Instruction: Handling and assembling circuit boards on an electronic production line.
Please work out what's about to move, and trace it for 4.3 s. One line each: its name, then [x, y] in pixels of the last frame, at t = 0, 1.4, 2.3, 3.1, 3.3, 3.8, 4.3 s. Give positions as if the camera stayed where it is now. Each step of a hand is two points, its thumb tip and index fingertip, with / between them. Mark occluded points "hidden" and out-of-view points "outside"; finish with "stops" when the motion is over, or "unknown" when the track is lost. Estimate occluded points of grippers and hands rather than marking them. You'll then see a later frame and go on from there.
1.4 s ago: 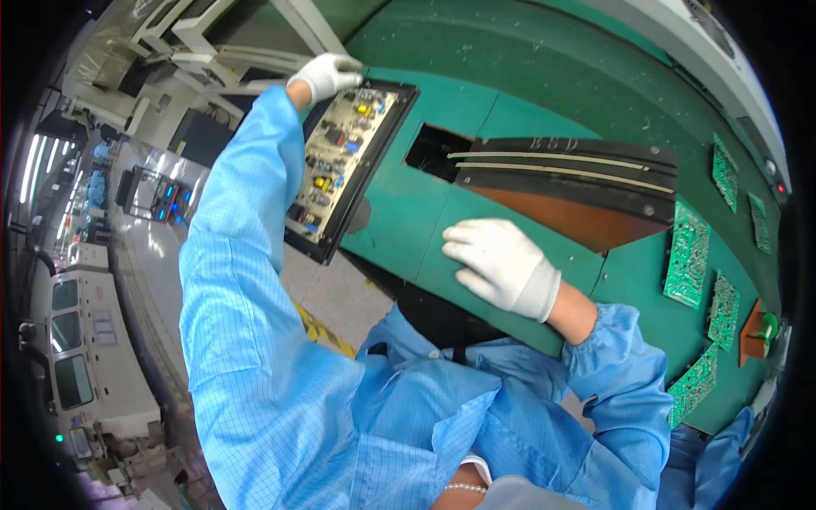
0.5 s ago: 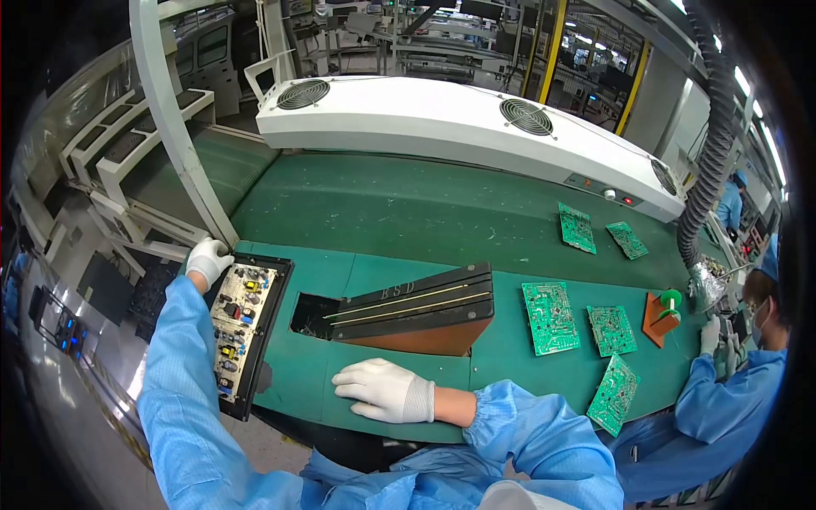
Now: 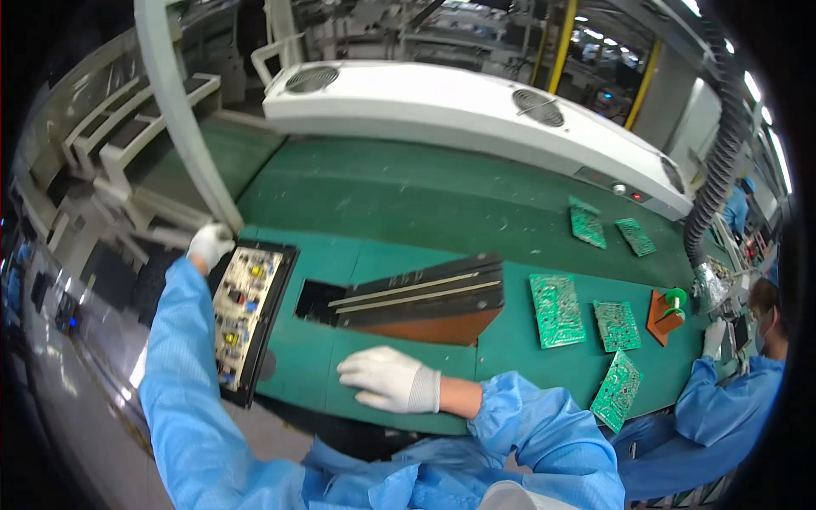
green circuit board: [250, 283] [253, 276] [158, 235] [478, 424] [476, 419] [492, 368] [451, 272]
green circuit board: [233, 348] [237, 358] [197, 339] outside outside [480, 481] outside
left hand: [231, 246]/[227, 238] [262, 280]/[249, 278] [143, 228]/[151, 225] [388, 356]/[405, 338] [393, 421]/[405, 344] [368, 340]/[384, 300] [353, 263]/[360, 212]
right hand: [362, 397]/[348, 381] [362, 396]/[347, 378] [353, 393]/[341, 377] [422, 386]/[424, 360] [413, 377]/[414, 348] [482, 318]/[522, 238] [735, 314]/[708, 226]

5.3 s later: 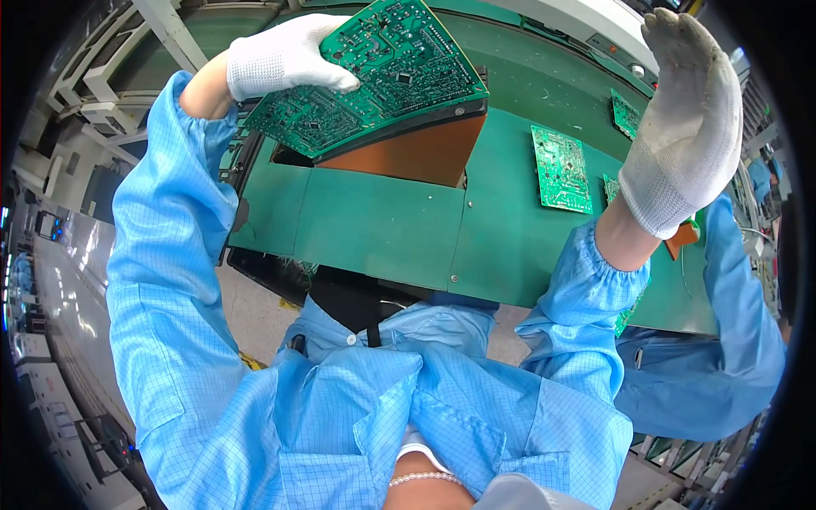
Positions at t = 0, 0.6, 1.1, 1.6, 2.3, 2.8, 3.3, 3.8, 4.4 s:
green circuit board: [405, 64] [414, 67] [424, 224] [297, 115] [394, 54] [399, 117] [378, 20] [482, 46] [525, 75]
green circuit board: [306, 117] [319, 109] [305, 194] [219, 52] [357, 84] [375, 144] [378, 34] [344, 56] [367, 68]
left hand: [354, 86]/[379, 49] [369, 74]/[385, 60] [352, 218]/[372, 198] [227, 70]/[213, 40] [320, 175]/[321, 167] [219, 195]/[226, 169] [284, 47]/[291, 33] [296, 56]/[301, 52] [306, 59]/[318, 57]
right hand: [728, 115]/[692, 44] [708, 88]/[674, 31] [661, 60]/[646, 22] [339, 49]/[336, 42] [381, 41]/[388, 21] [436, 137]/[417, 117] outside [483, 25]/[502, 26] [445, 21]/[447, 30]

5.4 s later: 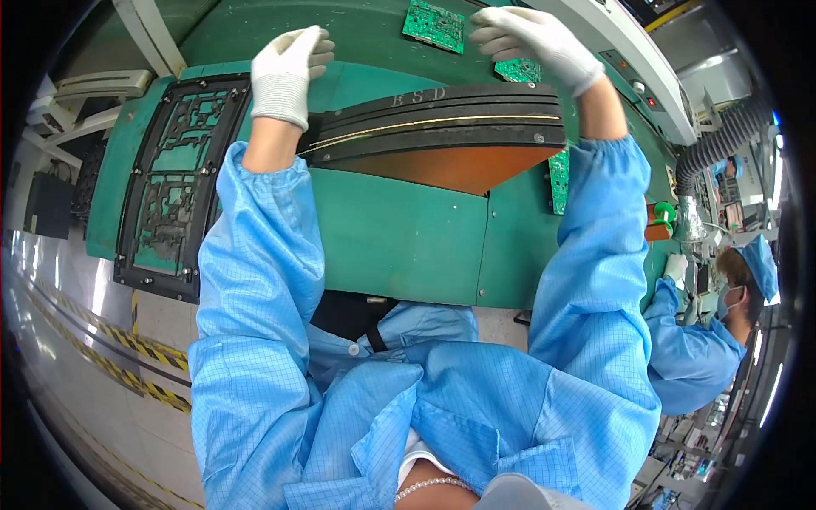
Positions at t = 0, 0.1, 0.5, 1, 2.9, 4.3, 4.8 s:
left hand: [319, 26]/[325, 30] [312, 24]/[318, 27] [302, 26]/[307, 26] [241, 22]/[249, 23] [373, 87]/[358, 108] stops
right hand: [494, 14]/[478, 23] [538, 18]/[516, 16] [546, 147]/[562, 111] [383, 213]/[371, 157] [704, 379]/[715, 392] [702, 384]/[709, 399] [703, 400]/[711, 403]

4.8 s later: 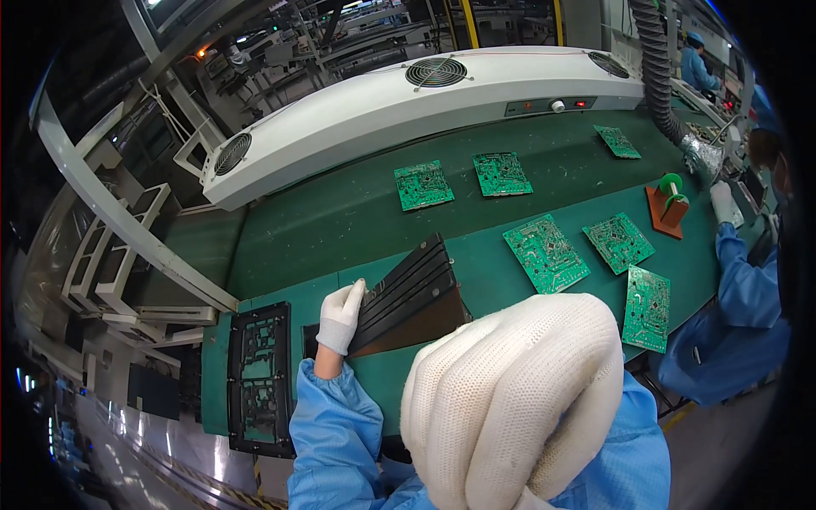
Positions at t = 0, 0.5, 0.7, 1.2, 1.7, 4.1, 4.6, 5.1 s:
right hand: [529, 494]/[491, 503] [527, 493]/[488, 504] [521, 484]/[484, 496] [528, 476]/[458, 479] [512, 495]/[470, 502] [393, 286]/[413, 268] unknown

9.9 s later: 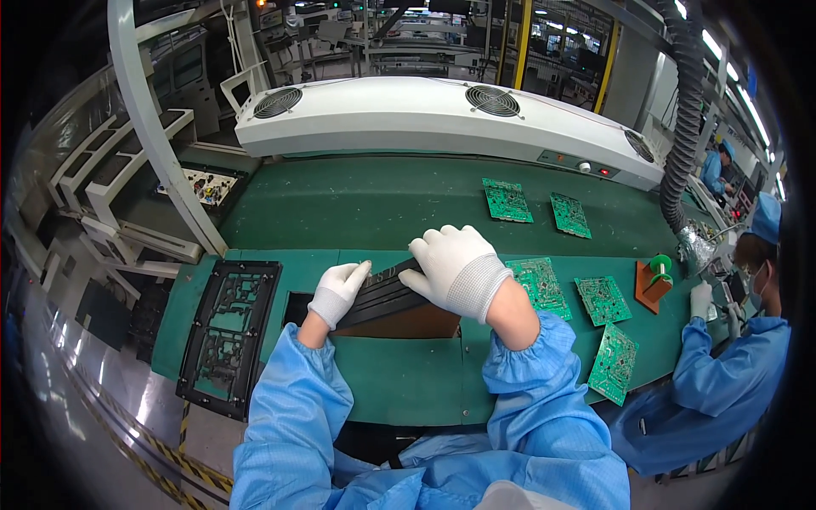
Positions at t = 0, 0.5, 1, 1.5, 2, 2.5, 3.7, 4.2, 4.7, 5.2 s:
black carrier tray with circuit board panel: [200, 186] [200, 186] [200, 186] [200, 186] [231, 208] [225, 192] [236, 322] [208, 327] [216, 338] [223, 338]
left hand: [367, 264]/[365, 280] [366, 263]/[365, 279] [373, 261]/[370, 276] [294, 154]/[309, 162] [214, 236]/[208, 228] [228, 207]/[231, 208] [134, 352]/[144, 352] [157, 381]/[165, 366] [152, 377]/[161, 369] [159, 382]/[166, 376]
right hand: [406, 276]/[428, 260] [407, 275]/[429, 260] [413, 269]/[432, 256] [409, 277]/[427, 262] [400, 283]/[411, 278] [405, 297]/[407, 283] outside [404, 483]/[377, 502] [410, 483]/[365, 489] [415, 500]/outside

